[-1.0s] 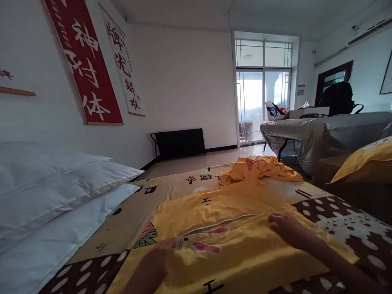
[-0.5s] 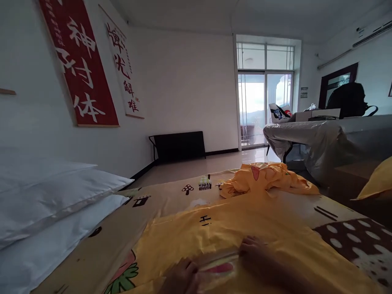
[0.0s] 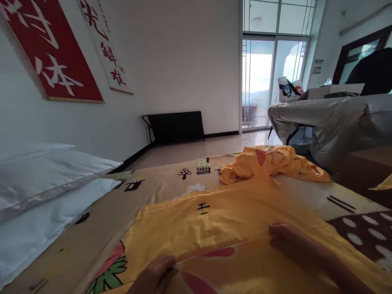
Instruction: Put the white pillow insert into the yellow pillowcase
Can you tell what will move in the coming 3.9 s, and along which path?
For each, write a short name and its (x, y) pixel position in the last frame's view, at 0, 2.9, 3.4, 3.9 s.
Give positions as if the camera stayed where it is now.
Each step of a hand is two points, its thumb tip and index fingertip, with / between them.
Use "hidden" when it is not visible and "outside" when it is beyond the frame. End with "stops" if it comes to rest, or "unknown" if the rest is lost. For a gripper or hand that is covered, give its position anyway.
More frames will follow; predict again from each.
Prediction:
yellow pillowcase with rabbit print: (230, 245) (229, 224) (231, 229) (218, 237)
right hand: (276, 242)/(279, 247) (273, 186)/(272, 179) (225, 201)/(224, 191) (282, 201)/(273, 192)

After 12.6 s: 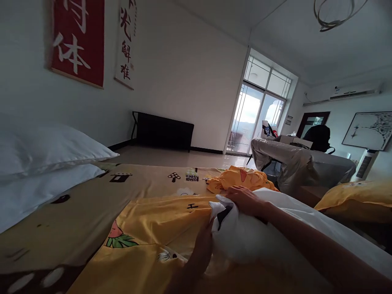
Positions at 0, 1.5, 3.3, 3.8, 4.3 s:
yellow pillowcase with rabbit print: (168, 243) (168, 243) (205, 257) (194, 248) (187, 241)
white pillow insert: (285, 237) (283, 242) (310, 219) (271, 225) (268, 221)
right hand: (229, 206)/(228, 206) (237, 208)/(230, 192) (264, 184)/(259, 184) (213, 216)/(209, 218) (227, 210)/(222, 205)

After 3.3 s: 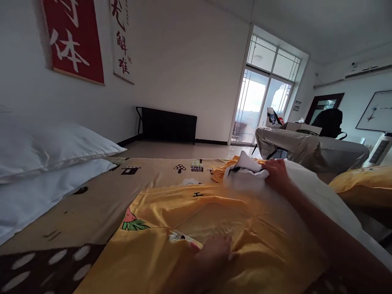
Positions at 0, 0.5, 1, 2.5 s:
yellow pillowcase with rabbit print: (205, 238) (196, 231) (190, 226) (185, 248)
white pillow insert: (309, 204) (271, 210) (268, 206) (263, 210)
right hand: (264, 172)/(259, 172) (216, 203)/(212, 204) (229, 197)/(224, 192) unknown

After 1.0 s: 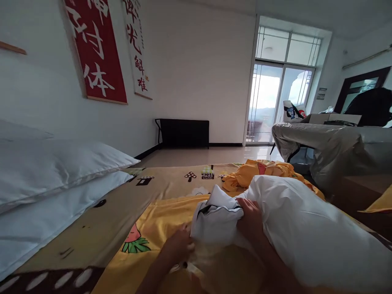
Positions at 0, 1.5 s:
yellow pillowcase with rabbit print: (190, 253) (191, 262)
white pillow insert: (291, 229) (284, 234)
left hand: (187, 241)/(193, 235) (199, 216)/(201, 213)

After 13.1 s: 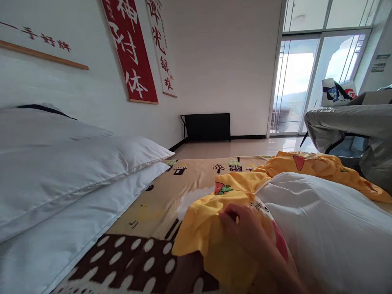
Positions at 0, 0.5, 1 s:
white pillow insert: (325, 233) (328, 231) (333, 233)
right hand: (222, 214)/(222, 221) (213, 220)/(222, 227) (212, 222)/(210, 220)

